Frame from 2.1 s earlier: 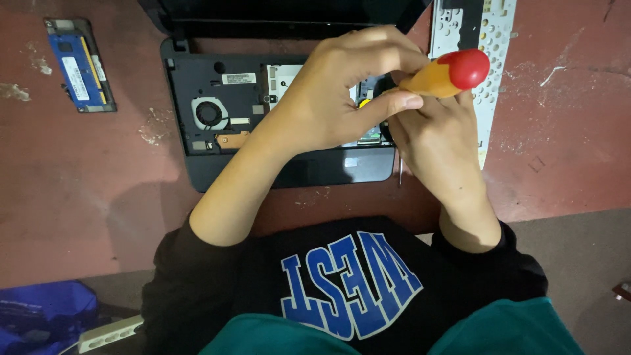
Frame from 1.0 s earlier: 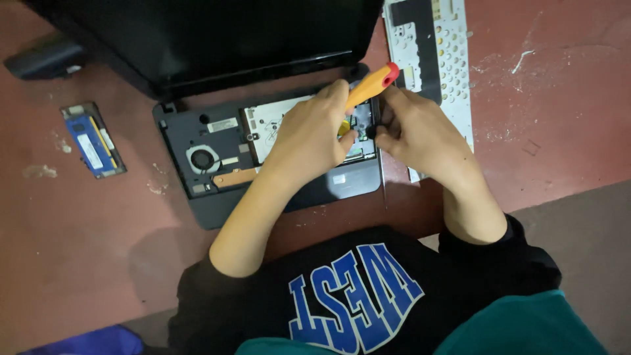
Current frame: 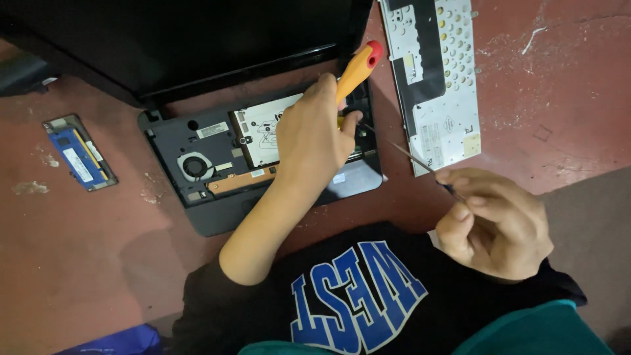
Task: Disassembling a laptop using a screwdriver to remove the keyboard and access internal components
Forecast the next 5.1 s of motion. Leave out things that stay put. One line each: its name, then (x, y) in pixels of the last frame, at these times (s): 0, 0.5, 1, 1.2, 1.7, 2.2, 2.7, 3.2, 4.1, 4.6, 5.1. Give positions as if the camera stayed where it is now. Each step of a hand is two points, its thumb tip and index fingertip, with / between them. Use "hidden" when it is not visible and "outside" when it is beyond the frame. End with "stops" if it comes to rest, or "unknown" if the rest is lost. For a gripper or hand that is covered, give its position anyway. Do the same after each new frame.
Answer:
orange screwdriver with red cap: (350, 79) (351, 80) (350, 80) (350, 82) (352, 80) (362, 114) (373, 127) (373, 123) (354, 111) (361, 140) (370, 127)
thin screwdriver with clear blue handle: (434, 174) (449, 162) (426, 183) (407, 193) (423, 196) (434, 182) (451, 169) (475, 163) (380, 122) stops
left hand: (356, 115)/(335, 104) (357, 116)/(335, 103) (355, 118)/(336, 102) (355, 117)/(333, 102) (356, 119)/(338, 103) (353, 133)/(348, 124) (341, 126)/(354, 124) (336, 118)/(349, 118) (345, 127)/(348, 110) (345, 145)/(353, 130) (411, 156)/(409, 143)
right hand: (457, 203)/(466, 196) (482, 165)/(502, 157) (433, 220)/(444, 201) (407, 230)/(421, 230) (434, 229)/(439, 228) (455, 203)/(456, 203) (480, 185)/(480, 184) (509, 179)/(519, 174) (431, 119)/(444, 83) (397, 114)/(402, 89) (416, 170)/(420, 159)

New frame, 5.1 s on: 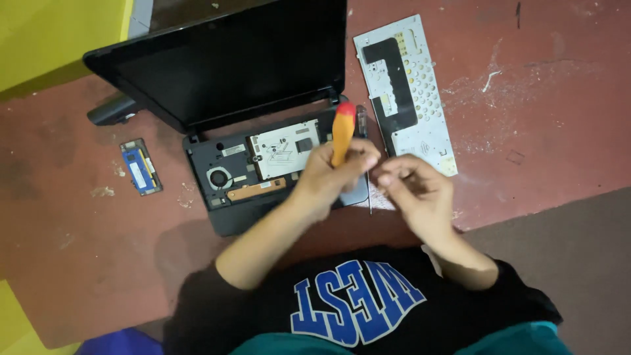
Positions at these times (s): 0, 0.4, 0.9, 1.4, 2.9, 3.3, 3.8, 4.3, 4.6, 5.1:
orange screwdriver with red cap: (341, 140) (333, 180) (346, 185) (291, 171) (349, 186) (345, 183) (314, 176) (312, 179) (318, 175) (320, 177)
left hand: (372, 161)/(373, 153) (369, 189)/(371, 183) (375, 213)/(367, 193) (322, 179)/(320, 173) (325, 199)/(309, 164) (324, 202)/(308, 166) (323, 202)/(306, 166) (323, 202)/(308, 168) (323, 197)/(309, 170) (320, 195)/(312, 171)
right hand: (381, 175)/(385, 166) (371, 192)/(369, 186) (386, 203)/(383, 200) (400, 134)/(399, 129) (344, 193)/(369, 190) (335, 187)/(362, 185) (317, 183)/(321, 177) (336, 183)/(321, 168) (330, 208)/(324, 180) (334, 184)/(327, 182)

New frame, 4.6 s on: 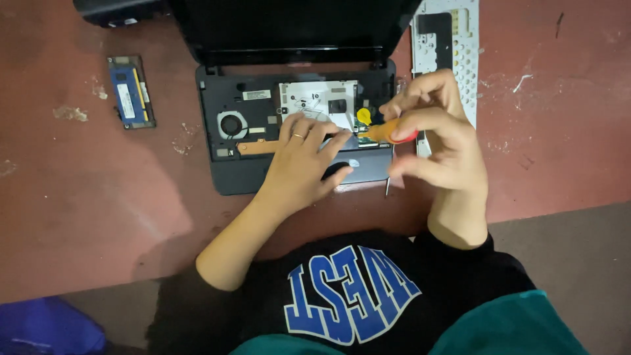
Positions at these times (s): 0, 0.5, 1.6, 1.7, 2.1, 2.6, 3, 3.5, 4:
orange screwdriver with red cap: (386, 131) (390, 133) (388, 134) (386, 136) (382, 135) (380, 137) (381, 131) (383, 131) (370, 124)
left hand: (352, 168)/(347, 134) (351, 164)/(351, 135) (391, 145)/(390, 124) (395, 152)/(389, 119) (387, 148)/(380, 129) (383, 146)/(379, 128) (379, 141)/(386, 129) (382, 143)/(386, 126) (373, 137)/(380, 121)
right hand: (391, 171)/(395, 137) (406, 143)/(397, 140) (401, 146)/(386, 124) (390, 160)/(380, 131) (391, 148)/(376, 125) (398, 143)/(379, 131) (398, 139)/(380, 125) (399, 142)/(383, 117) (399, 115)/(385, 93)

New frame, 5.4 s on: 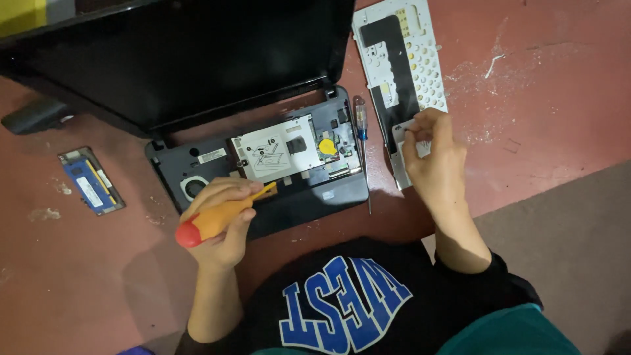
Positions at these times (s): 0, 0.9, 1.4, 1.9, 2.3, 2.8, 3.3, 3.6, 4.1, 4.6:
orange screwdriver with red cap: (223, 214) (303, 254) (310, 231) (289, 212) (284, 225) (280, 216) (271, 221) (277, 232) (287, 225) (279, 208)
left hand: (260, 208)/(252, 195) (300, 259)/(307, 237) (262, 232)/(247, 214) (263, 232)/(248, 212) (262, 232)/(247, 213) (269, 234)/(252, 212) (265, 228)/(253, 211) (271, 227)/(289, 202) (290, 209)/(289, 198) (284, 206)/(284, 191)
right hand: (412, 137)/(421, 119) (333, 263)/(344, 226) (314, 245)/(333, 231) (281, 224)/(311, 215) (277, 242)/(295, 239) (272, 227)/(289, 218) (284, 234)/(279, 246) (292, 260)/(295, 275) (284, 248)/(271, 237) (286, 227)/(275, 221)

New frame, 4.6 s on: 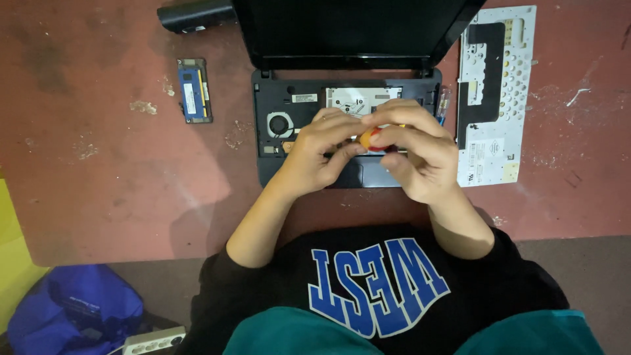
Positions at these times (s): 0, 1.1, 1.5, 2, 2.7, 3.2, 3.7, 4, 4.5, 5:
left hand: (367, 146)/(374, 131) (370, 149)/(363, 122) (368, 150)/(372, 135) (372, 153)/(371, 137) (370, 148)/(371, 137) (371, 153)/(369, 135) (362, 143)/(373, 132) (369, 152)/(363, 130) stops
right hand: (381, 151)/(370, 144) (376, 153)/(372, 139) (372, 178)/(373, 148) (377, 163)/(365, 149) (378, 161)/(370, 150) (378, 153)/(364, 144) (380, 148)/(371, 136) (368, 164)/(370, 147) stops

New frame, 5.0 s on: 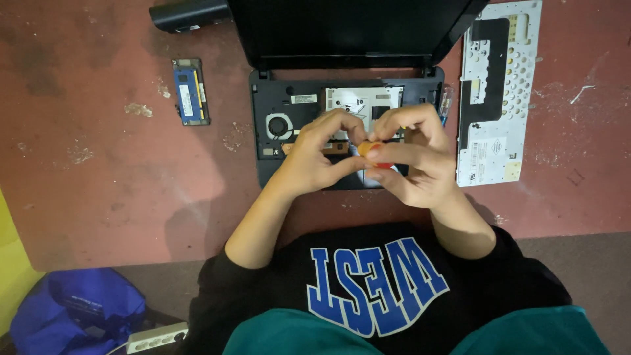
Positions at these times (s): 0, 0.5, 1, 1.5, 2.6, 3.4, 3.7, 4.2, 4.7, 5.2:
orange screwdriver with red cap: (369, 152) (366, 155) (371, 149) (345, 134) (289, 122) (295, 114) (292, 115) (303, 116) (304, 117) (305, 123)
left hand: (375, 163)/(366, 137) (373, 163)/(366, 138) (370, 155)/(371, 139) (354, 149)/(353, 129) (314, 134)/(313, 116) (320, 127)/(314, 108) (316, 129)/(309, 112) (325, 129)/(319, 110) (325, 129)/(319, 112) (327, 136)/(323, 118)
right hand: (369, 169)/(370, 155) (378, 175)/(369, 159) (402, 157)/(378, 139) (383, 120)/(363, 107) (433, 123)/(430, 114) (500, 150)/(491, 140) (505, 145)/(503, 136) (490, 137)/(494, 131) (484, 133)/(491, 130) (487, 145)/(496, 140)

